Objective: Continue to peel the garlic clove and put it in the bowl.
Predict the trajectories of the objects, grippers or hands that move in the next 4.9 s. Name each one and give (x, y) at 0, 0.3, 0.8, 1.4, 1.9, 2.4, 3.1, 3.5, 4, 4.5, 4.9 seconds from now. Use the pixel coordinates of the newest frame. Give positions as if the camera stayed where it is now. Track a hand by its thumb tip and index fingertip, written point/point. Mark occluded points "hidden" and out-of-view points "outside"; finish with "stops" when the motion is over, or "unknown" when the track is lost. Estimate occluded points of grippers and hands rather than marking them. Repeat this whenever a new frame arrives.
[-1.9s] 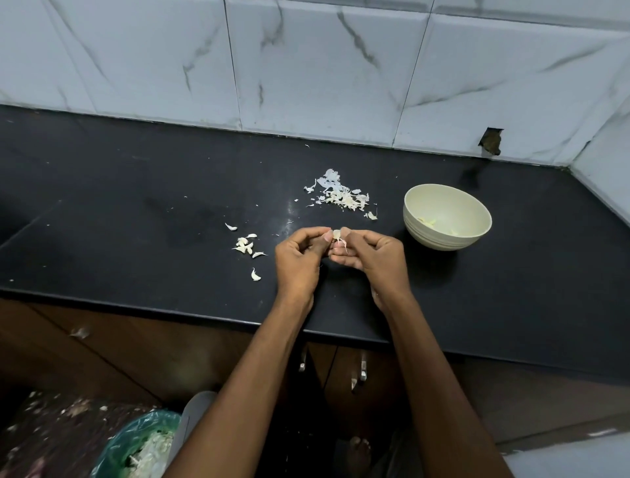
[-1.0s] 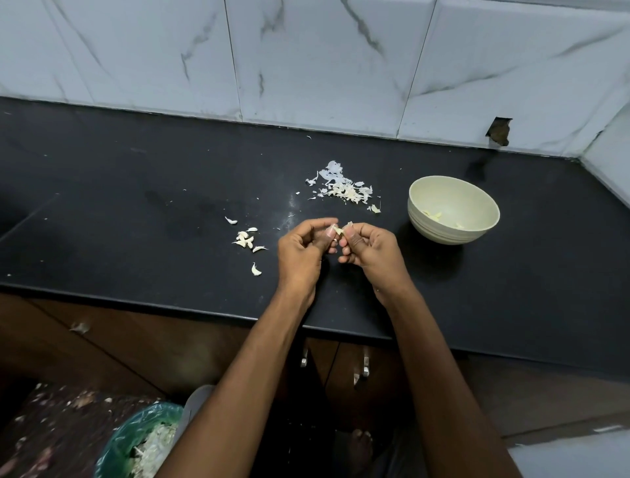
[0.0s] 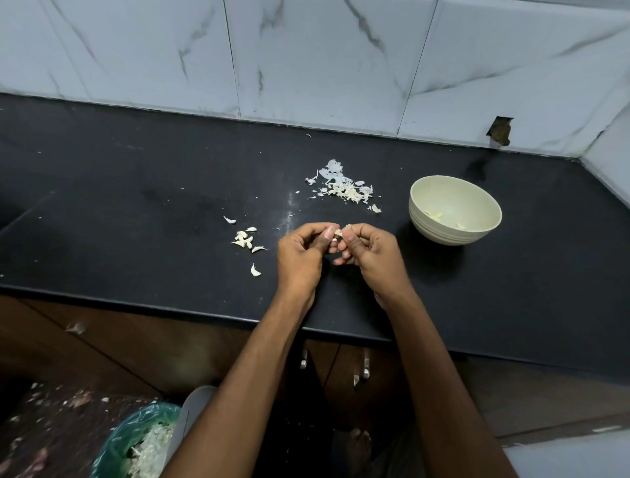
small garlic clove: (338, 234) (333, 229) (320, 224) (328, 227) hidden hidden hidden hidden hidden hidden hidden
slender garlic clove: (229, 220) (229, 220) (229, 220) (229, 220) (229, 220) (229, 220) (229, 220) (229, 220) (229, 220) (229, 222) (259, 224)
strip of garlic skin: hidden (342, 229) (344, 205) (339, 205) stops
left hand: (331, 233)/(334, 229) (326, 229)/(330, 226) (314, 223)/(320, 224) (321, 224)/(324, 227) (342, 235)/(344, 238) (343, 240)/(340, 231) (213, 234)/(207, 214) (215, 242)/(216, 218) (210, 238)/(210, 219) (223, 227)/(227, 207) (240, 222)/(243, 226)
right hand: (343, 234)/(336, 238) (350, 228)/(343, 234) (362, 219)/(350, 200) (330, 232)/(330, 216) (447, 199)/(443, 186) (487, 214)/(475, 196) (288, 242)/(281, 225) (269, 233)/(261, 223) (235, 239)/(241, 232) (264, 219)/(263, 221) (302, 233)/(298, 227)

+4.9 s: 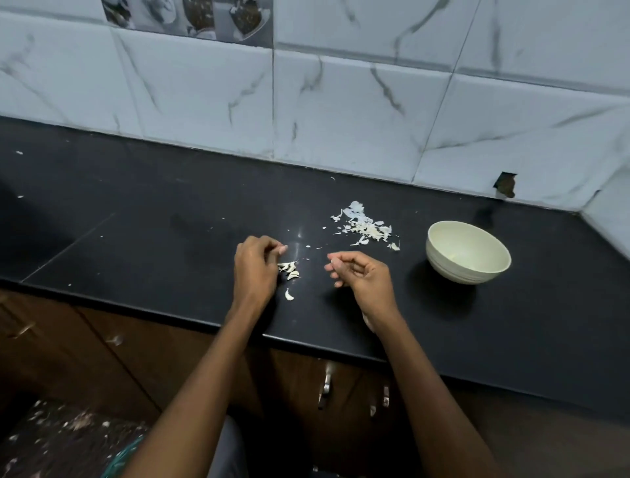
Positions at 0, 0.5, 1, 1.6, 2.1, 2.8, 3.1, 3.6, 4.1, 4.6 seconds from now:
slender garlic clove: (295, 252) (333, 257) (376, 263) (362, 267) (358, 265) (356, 266) (358, 267) stops
left hand: (280, 250)/(282, 254) (298, 265)/(306, 255) (376, 271)/(373, 264) (360, 265)/(358, 266) (354, 259)/(352, 269) (350, 262)/(355, 270) (351, 263)/(357, 273) (355, 259)/(360, 272) (357, 265)/(359, 263) (357, 266)/(358, 263)
right hand: (335, 263)/(331, 258) (364, 265)/(364, 256) (379, 264)/(380, 263) (366, 271)/(363, 267) (362, 273)/(362, 270) (362, 273)/(357, 262) (365, 267)/(363, 269) (366, 270)/(362, 264) (367, 268)/(366, 261) (369, 265)/(366, 260)

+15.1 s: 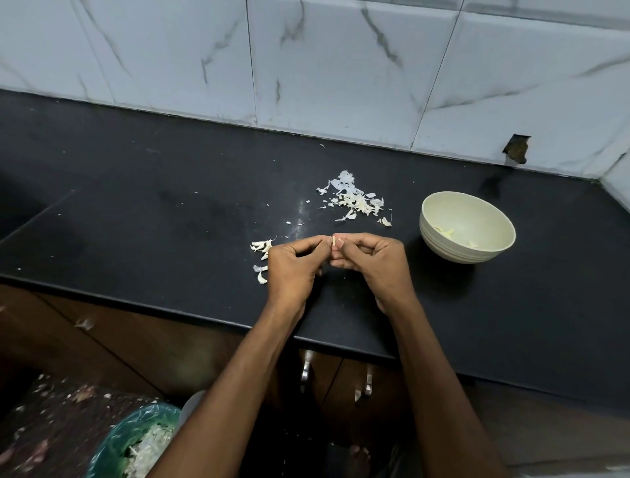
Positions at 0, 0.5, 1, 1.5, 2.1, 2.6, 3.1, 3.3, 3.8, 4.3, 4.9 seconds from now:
slender garlic clove: (334, 240) (333, 242) (334, 241) (338, 242) (336, 242) (333, 240) (331, 237) (331, 236) (331, 242) (330, 241) (348, 236)
right hand: (339, 244)/(334, 239) (338, 246)/(335, 239) (340, 243)/(335, 242) (343, 243)/(337, 244) (341, 242)/(337, 244) (339, 242)/(336, 243) (360, 234)/(348, 237) (354, 230)/(360, 237) (337, 244)/(334, 233) (336, 243)/(334, 236) (350, 241)/(346, 231)

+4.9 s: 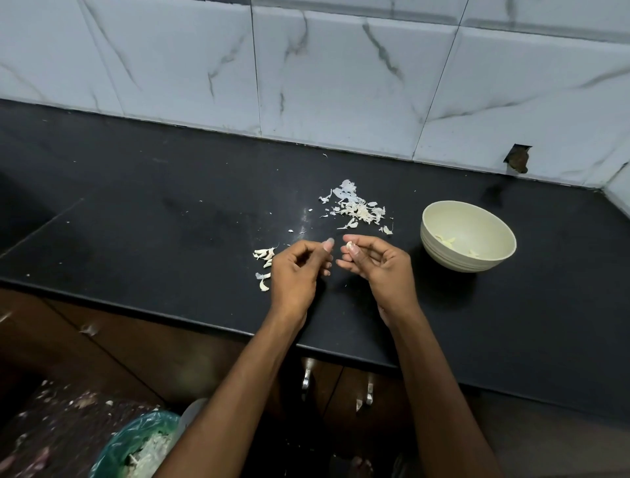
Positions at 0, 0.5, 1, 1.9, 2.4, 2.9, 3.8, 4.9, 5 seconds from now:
slender garlic clove: (349, 244) (340, 248) (337, 253) (339, 249) (338, 250) (337, 249) hidden hidden hidden
left hand: (328, 245)/(329, 253) (334, 250)/(337, 249) (336, 257)/(340, 250) (333, 251)/(336, 252) (336, 252)/(338, 254) (330, 251)/(333, 254) (328, 259)/(333, 240) (327, 258)/(323, 222) (327, 261)/(317, 215)
right hand: (351, 250)/(347, 240) (344, 255)/(343, 246) (340, 259)/(338, 249) (342, 255)/(340, 245) (341, 257)/(339, 247) (342, 256)/(339, 247) (464, 236)/(457, 220) (349, 276)/(331, 264) (363, 268)/(337, 254)

